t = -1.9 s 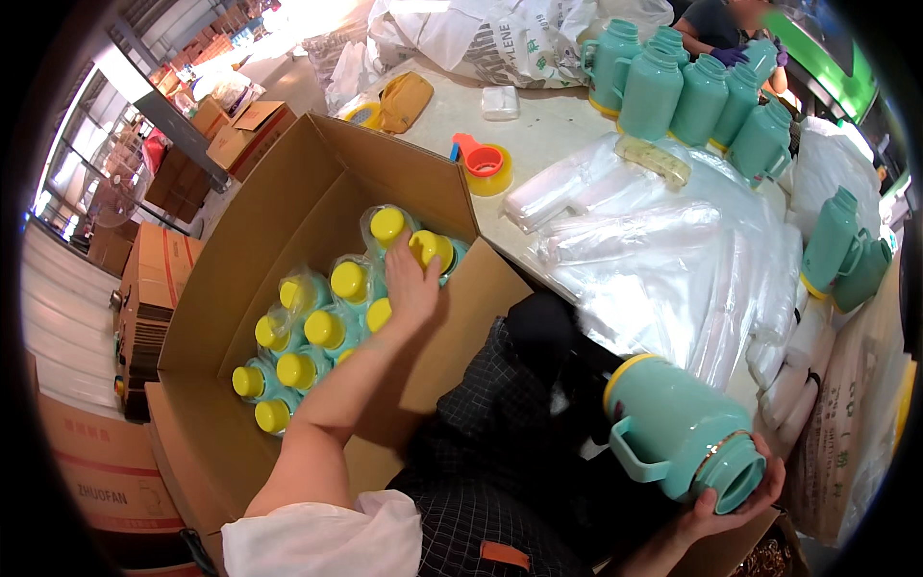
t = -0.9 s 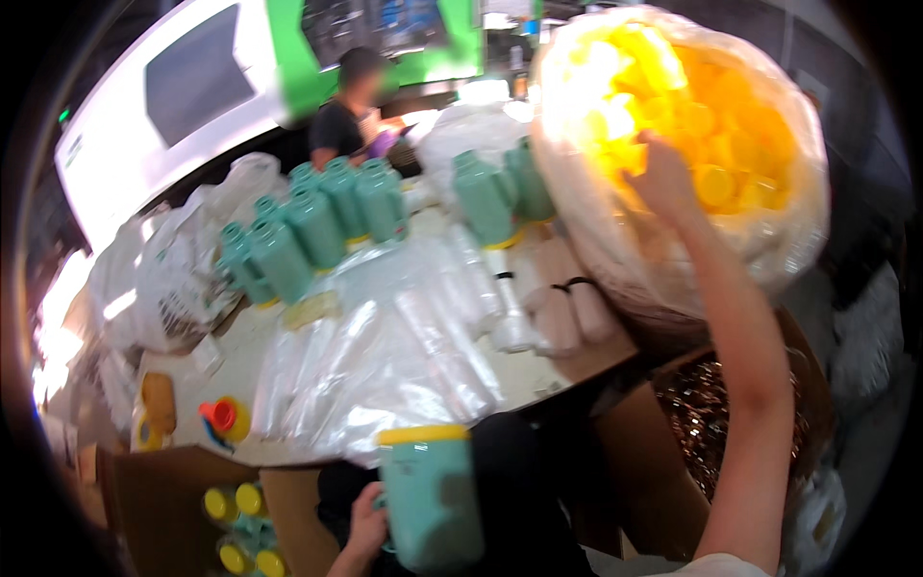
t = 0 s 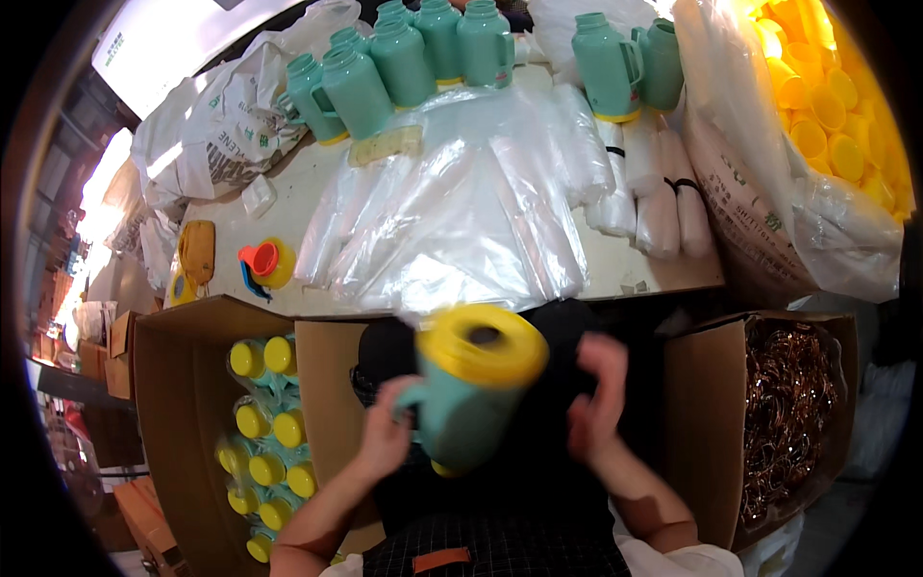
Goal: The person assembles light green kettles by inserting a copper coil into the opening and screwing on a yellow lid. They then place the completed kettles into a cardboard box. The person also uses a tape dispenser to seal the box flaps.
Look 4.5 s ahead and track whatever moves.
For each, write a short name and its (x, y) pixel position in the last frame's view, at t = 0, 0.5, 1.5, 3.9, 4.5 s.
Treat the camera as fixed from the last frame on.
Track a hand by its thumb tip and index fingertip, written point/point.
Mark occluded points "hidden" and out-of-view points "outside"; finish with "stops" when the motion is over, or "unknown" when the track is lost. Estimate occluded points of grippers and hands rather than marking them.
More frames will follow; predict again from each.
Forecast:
light green kettle with yellow base: (469, 392) (510, 419) (224, 417) stops
light green kettle with yellow base: (606, 68) (606, 68) (606, 68) (465, 312) (447, 413)
clear plastic bag: (461, 245) (461, 245) (520, 249) hidden hidden
left hand: (406, 406)/(413, 380) (453, 328)/(454, 300) (502, 288)/(510, 307) (418, 252)/(396, 198) (448, 338)/(438, 305)
right hand: (545, 406)/(554, 371) (548, 365)/(540, 332) (547, 315)/(549, 294) (467, 367)/(486, 350) (750, 370)/(751, 368)

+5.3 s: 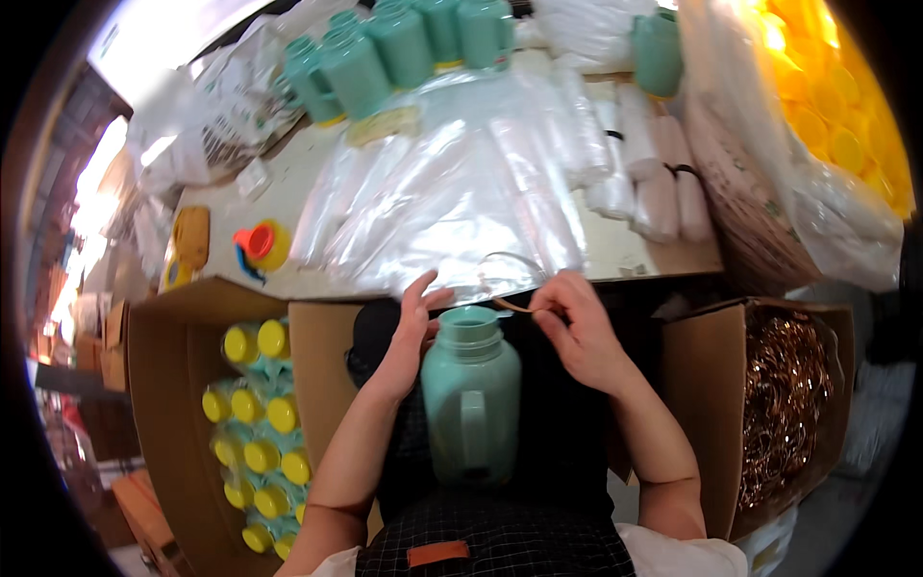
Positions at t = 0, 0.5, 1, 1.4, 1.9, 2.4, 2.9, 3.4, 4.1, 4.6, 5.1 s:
light green kettle with yellow base: (470, 397) (460, 399) (461, 403) (472, 406) (473, 412) (482, 338) (502, 371) (405, 322) (517, 397) (208, 379) (208, 379)
yellow lid: hidden hidden hidden hidden hidden (866, 142) (850, 142) (663, 175) (450, 440) (336, 421) (254, 395)
copper ring: (511, 281) (455, 350) (459, 372) (467, 381) (487, 385) (461, 379) (460, 397) (459, 411) hidden hidden hidden
clear plastic bag: (461, 224) (461, 224) (461, 224) (461, 224) (461, 224) (461, 224) (461, 224) (461, 224) (461, 224) (474, 244) (497, 240)
left hand: (421, 301)/(430, 277) (437, 351)/(433, 312) (431, 366)/(423, 335) (426, 360)/(436, 339) (468, 339)/(476, 338) (440, 366)/(473, 354) (465, 393)/(474, 375) (394, 349)/(412, 336) (458, 371)/(466, 368) (474, 220)/(467, 227) (489, 264)/(503, 279)
right hand: (541, 317)/(542, 310) (486, 347)/(494, 337) (484, 353)/(491, 346) (489, 348)/(487, 338) (484, 326)/(483, 329) (476, 441)/(488, 386) (825, 156)/(827, 150) (689, 206)/(687, 184) (558, 350)/(544, 308) (513, 287)/(521, 283) (539, 284)/(538, 286)

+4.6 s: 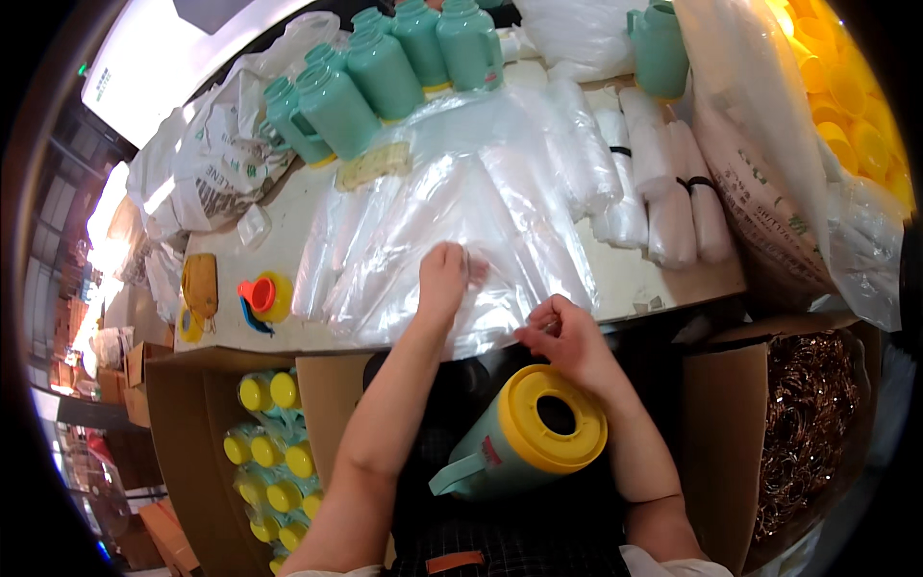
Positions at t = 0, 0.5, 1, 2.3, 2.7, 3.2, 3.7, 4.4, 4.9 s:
yellow lid: (344, 473) (266, 444) (215, 417) (215, 417) (215, 417) (215, 417) (215, 417) hidden hidden
clear plastic bag: (483, 281) (505, 280) (524, 306) hidden hidden hidden hidden hidden hidden
cardboard box of kettles: (257, 462) (257, 462) (257, 462) (257, 462) (257, 462) (235, 498) (264, 522) (288, 536) (329, 524)
left hand: (478, 263)/(471, 270) (491, 321)/(507, 335) (483, 354)/(476, 331) (363, 457)/(347, 438) (416, 469)/(424, 444) (258, 408)/(247, 402) (356, 536)/(349, 523) (253, 517)/(233, 512) outside
right hand: (520, 340)/(530, 332) (547, 338)/(546, 339) (618, 373)/(615, 377) (541, 461)/(537, 438) (534, 454)/(539, 435) (448, 391)/(443, 371) (329, 350)/(324, 341) (267, 529)/(225, 507) (272, 554)/(242, 536)

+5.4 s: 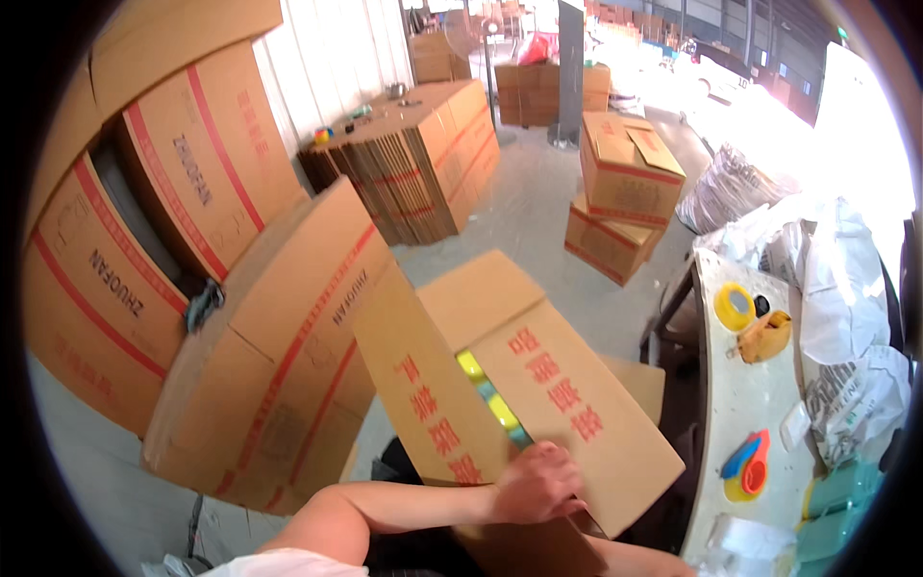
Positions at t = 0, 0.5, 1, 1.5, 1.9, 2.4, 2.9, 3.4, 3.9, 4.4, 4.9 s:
cardboard box of kettles: (505, 411) (496, 433) (511, 442) (529, 448) (507, 448) (521, 427) (515, 423) (601, 186) (629, 115) (626, 106) (626, 106)
left hand: (582, 508)/(570, 490) outside outside/(508, 566) (550, 547)/(538, 534) (564, 513)/(576, 489) (488, 458)/(481, 431) (445, 283)/(428, 293) (620, 19)/(599, 8) (645, 105)/(636, 89) (608, 157)/(618, 145) (422, 396)/(427, 398)
right hand: (462, 493)/(467, 466) (482, 523)/(510, 515) outside outside outside (499, 546)/(531, 504) (617, 515)/(603, 502) (646, 313)/(624, 307) (585, 172)/(597, 190) (497, 265)/(504, 281) (333, 450)/(337, 454)

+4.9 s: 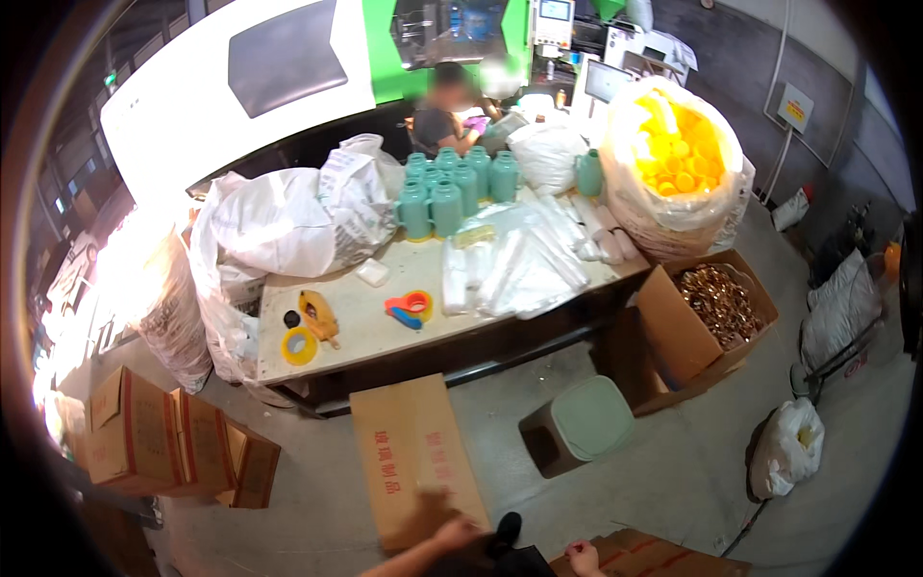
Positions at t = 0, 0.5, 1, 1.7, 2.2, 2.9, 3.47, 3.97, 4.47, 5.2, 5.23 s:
empty cardboard box: hidden outside outside outside outside (372, 519) (384, 474) (400, 449) (395, 414) (399, 447) (395, 450)
left hand: (487, 534)/(485, 533) (499, 506)/(494, 505) (611, 461)/(608, 461) outside outside outside (393, 552)/(362, 544) (402, 530)/(370, 527) (436, 475)/(408, 452) (429, 491)/(391, 478) (429, 490)/(391, 477)
right hand: (570, 551)/(571, 550) outside outside outside outside (482, 354)/(481, 353) (505, 405)/(507, 404) (444, 457)/(432, 447) (394, 392)/(401, 362) (419, 305)/(417, 284) (414, 303)/(411, 285)

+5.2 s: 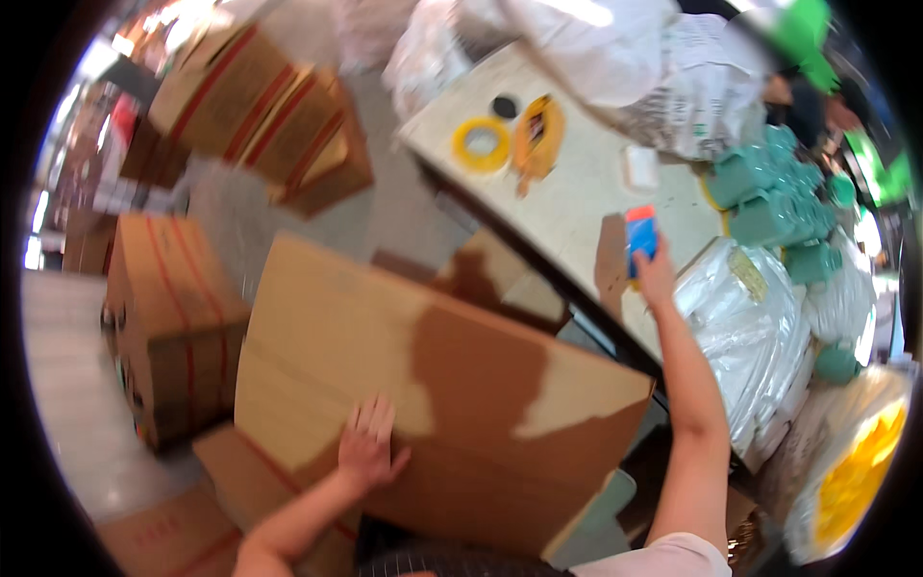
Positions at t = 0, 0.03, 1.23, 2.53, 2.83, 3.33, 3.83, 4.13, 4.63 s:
empty cardboard box: (433, 397) (423, 397) (301, 412) (438, 412) (440, 406) (437, 416) (349, 499) (359, 374) (419, 408)
red and blue tape dispenser: (640, 242) (637, 239) (272, 389) (658, 494) (619, 443) (632, 283) stops
left hand: (410, 454)/(391, 409) (411, 452)/(392, 407) (262, 329)/(271, 343) (263, 304)/(256, 300) (261, 316)/(246, 318) (254, 339)/(244, 340) (202, 454)/(214, 441) (236, 494)/(252, 483) (337, 472)/(326, 463)
right hand: (633, 256)/(656, 231) (634, 256)/(652, 230) (312, 428)/(290, 361) (668, 520)/(646, 480) (615, 455)/(614, 411) (652, 332)/(651, 322) (514, 511)/(548, 490) (579, 490)/(571, 470) (466, 462)/(483, 451)

